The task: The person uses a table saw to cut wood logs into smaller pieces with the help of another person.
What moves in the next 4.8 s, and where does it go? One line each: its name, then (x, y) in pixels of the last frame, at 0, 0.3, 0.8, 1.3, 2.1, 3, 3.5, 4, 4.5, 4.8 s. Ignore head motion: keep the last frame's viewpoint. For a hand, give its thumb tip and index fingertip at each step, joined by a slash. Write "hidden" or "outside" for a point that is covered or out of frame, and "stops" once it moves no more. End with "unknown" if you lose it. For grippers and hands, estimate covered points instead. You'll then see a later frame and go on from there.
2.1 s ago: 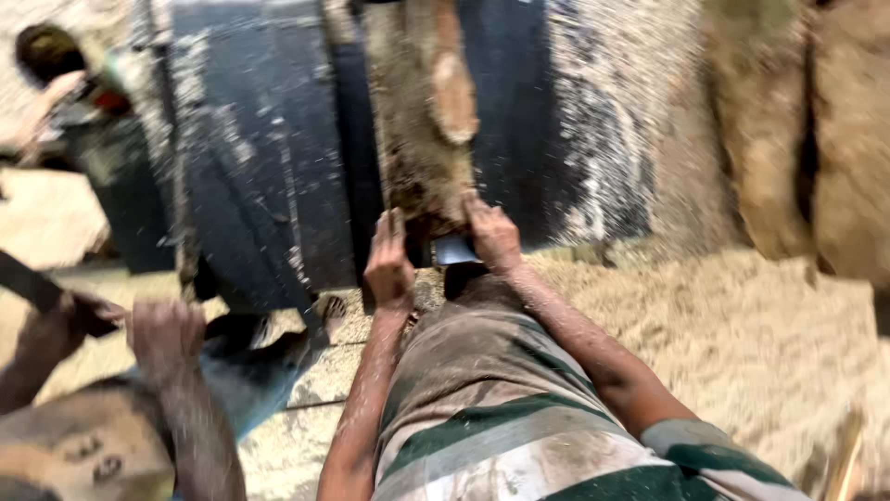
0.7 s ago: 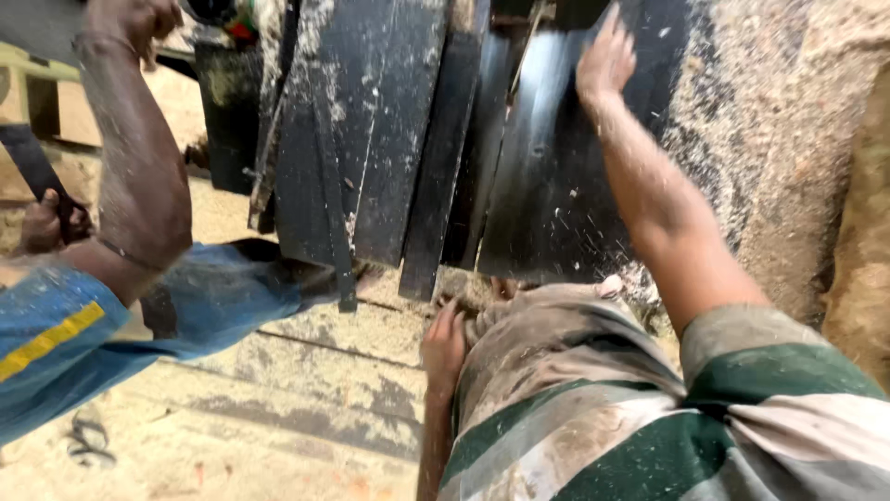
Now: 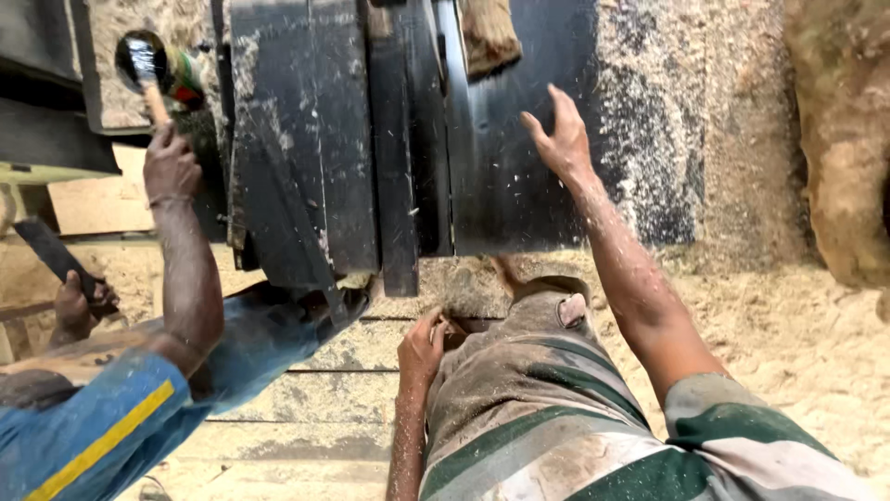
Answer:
narrow wood slab with orange knot: (487, 21) (530, 106) (466, 166) (458, 95) (448, 81) (410, 7) hidden hidden hidden hidden
left hand: (442, 320)/(437, 306) (449, 331)/(443, 314) (441, 292)/(428, 271) (427, 214)/(422, 195) (432, 182)/(431, 151) (341, 258)/(312, 252) (360, 279)/(337, 276) (331, 273)/(330, 263) (367, 325)/(373, 322) (395, 338)/(400, 340)
right hand: (527, 116)/(556, 87) (495, 141)/(559, 95) (431, 219)/(486, 177) (421, 148)/(474, 103) (463, 184)/(466, 150) (506, 217)/(500, 178) (513, 226)/(519, 198) (551, 325)/(565, 299) (553, 302)/(561, 282) (610, 279)/(607, 247)

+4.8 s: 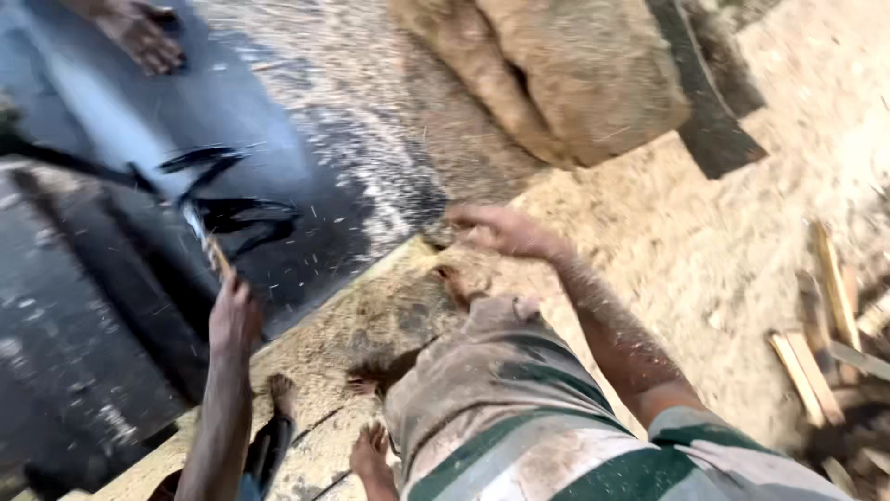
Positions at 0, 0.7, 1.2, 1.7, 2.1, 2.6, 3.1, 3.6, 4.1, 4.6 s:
thick bark-covered log: (591, 63) (549, 71) (472, 87) (364, 140) (340, 151) (340, 127) (367, 119) (413, 149) (431, 194) (433, 158)
left hand: (358, 415)/(366, 414) (457, 259)/(448, 253) (497, 177)/(465, 174) (425, 220)/(354, 250) (347, 239)/(355, 257) (342, 211)/(338, 222) (383, 213)/(368, 206) (389, 258)/(410, 266) (435, 312)/(436, 316) (446, 222)/(390, 241)
right hand: (467, 239)/(452, 218) (601, 84)/(641, 61) (515, 165)/(533, 111) (465, 188)/(452, 200) (414, 217)/(422, 216) (432, 181)/(428, 209) (442, 170)/(432, 197) (511, 233)/(498, 250) (480, 209)/(451, 240) (483, 182)/(450, 210)

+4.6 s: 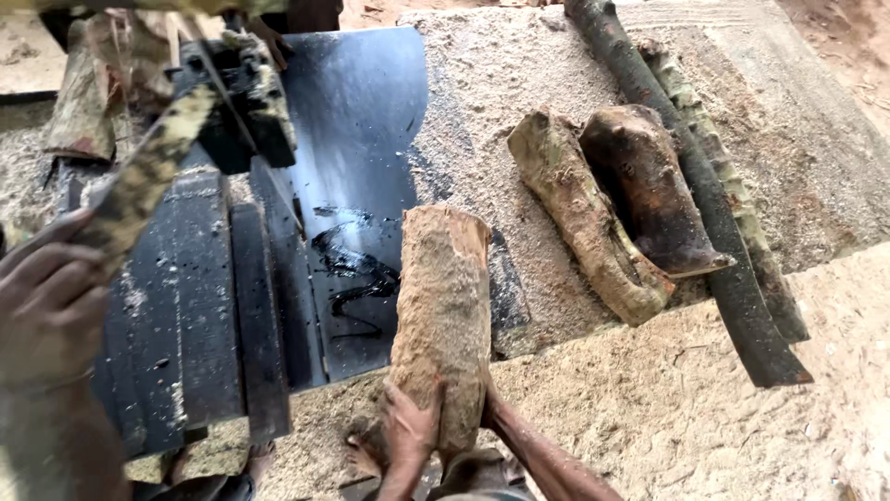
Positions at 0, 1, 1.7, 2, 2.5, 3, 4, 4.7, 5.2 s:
thick bark-covered log: (444, 323) (417, 346) (411, 345) (403, 341) (401, 334) (390, 312) (368, 276) (355, 264) (352, 250)
left hand: (433, 385)/(380, 383) (369, 419)/(415, 410) (406, 447)/(398, 433) (417, 445)/(393, 440) (412, 440)/(386, 435) (402, 410)/(381, 410) (390, 373)/(362, 390) (374, 335)/(364, 342) (365, 306)/(365, 314)
right hand: (480, 357)/(444, 371) (473, 388)/(464, 395) (460, 385)/(459, 391) (461, 375)/(458, 377) (458, 371)/(453, 374) (445, 346)/(444, 349) (393, 349)/(440, 309) (378, 316)/(420, 276) (372, 286)/(414, 253)

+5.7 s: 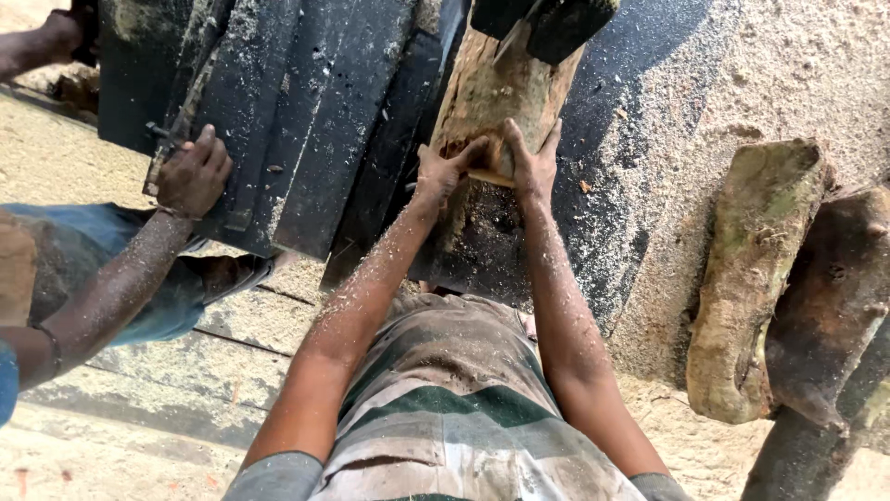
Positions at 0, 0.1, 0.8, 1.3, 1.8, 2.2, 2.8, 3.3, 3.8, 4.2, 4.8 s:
thick bark-covered log: (503, 90) (506, 82) (506, 64) (523, 12) (559, 93) (587, 155) (627, 243) (724, 237) stops
slim bark-covered wood slab: hidden hidden hidden hidden hidden hidden hidden (523, 293) (533, 256) (531, 223) (550, 119)
left hand: (480, 141)/(435, 147) (477, 143)/(436, 144) (433, 258)/(424, 250) (528, 359)/(539, 302) outside outside (504, 387)/(485, 362) (461, 352)/(460, 345) (464, 303)/(460, 305) (472, 297)/(460, 313) (508, 195)/(497, 211)
right hand: (509, 129)/(566, 122) (513, 121)/(568, 117) (550, 55)/(577, 63) outside/(619, 1) (653, 199)/(649, 197) (652, 228)/(655, 219) (591, 235)/(663, 226) (487, 327)/(530, 308) (495, 304)/(530, 288) (502, 277)/(532, 258) (538, 160)/(555, 140)

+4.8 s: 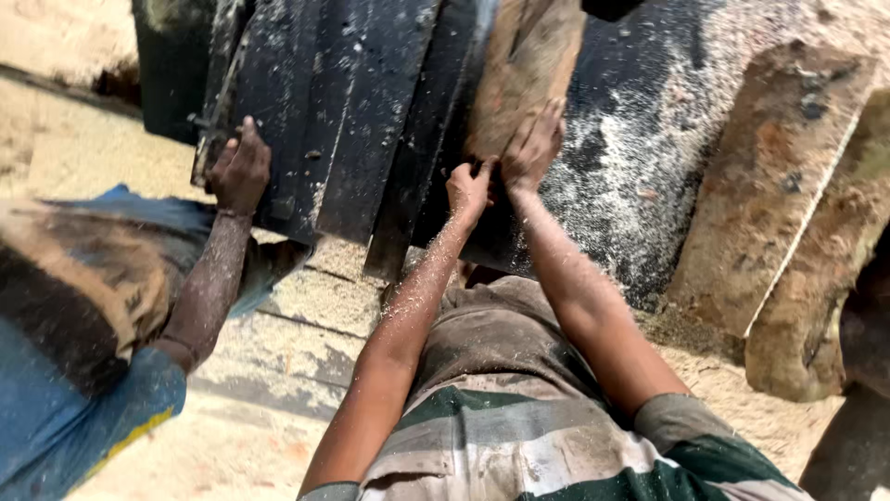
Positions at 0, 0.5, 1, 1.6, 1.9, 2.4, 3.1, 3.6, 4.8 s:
thick bark-covered log: (765, 188) (765, 188) (765, 188) (765, 188) (765, 188) (765, 188) (765, 188) (683, 202) (589, 171)
slim bark-covered wood slab: (526, 67) outside (560, 44) (607, 131) (558, 231) (437, 201) (493, 64) outside hidden
left hand: (498, 157)/(489, 175) (410, 275)/(410, 277) (379, 307)/(385, 307) (398, 336)/(391, 332) (395, 350)/(388, 344) (420, 268)/(427, 287) (473, 121)/(470, 139) (526, 285)/(514, 293) (566, 297)/(520, 249)
right hand: (531, 116)/(552, 91) outside (601, 118)/(619, 105) (579, 173)/(641, 163) (518, 219)/(587, 211) (426, 192)/(470, 174) (621, 337)/(622, 316) (753, 273)/(749, 291) (627, 284)/(596, 266)

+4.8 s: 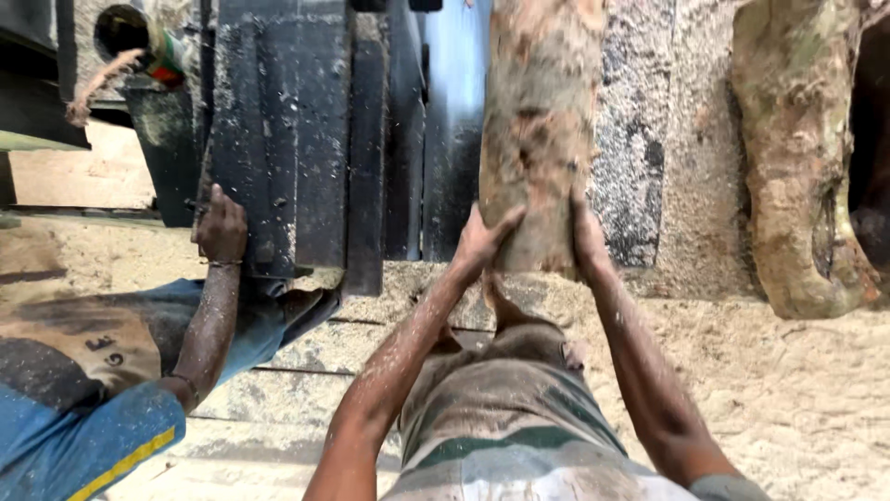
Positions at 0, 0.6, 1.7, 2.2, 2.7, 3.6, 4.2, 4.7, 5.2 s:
thick bark-covered log: (540, 125) (482, 235) (462, 91) (439, 87) (423, 34) (345, 35) (336, 21) stops
long black guide strip: (367, 160) (367, 160) (367, 160) (367, 160) (367, 160) (367, 160) (367, 160) (349, 186) (340, 174)
left hand: (520, 211)/(486, 199) (441, 300)/(459, 303) (474, 180)/(423, 154) (447, 228)/(419, 182) (423, 193)/(418, 144) (425, 133)/(407, 115) (386, 274)/(400, 281) (377, 288)/(338, 293) (374, 277)/(343, 282)
right hand: (580, 189)/(565, 197) (514, 292)/(543, 271) (490, 155)/(535, 134) (473, 175)/(518, 142) (475, 135)/(511, 100) (465, 33)/outside (453, 12)/outside (367, 206)/(387, 178) (370, 189)/(384, 167)

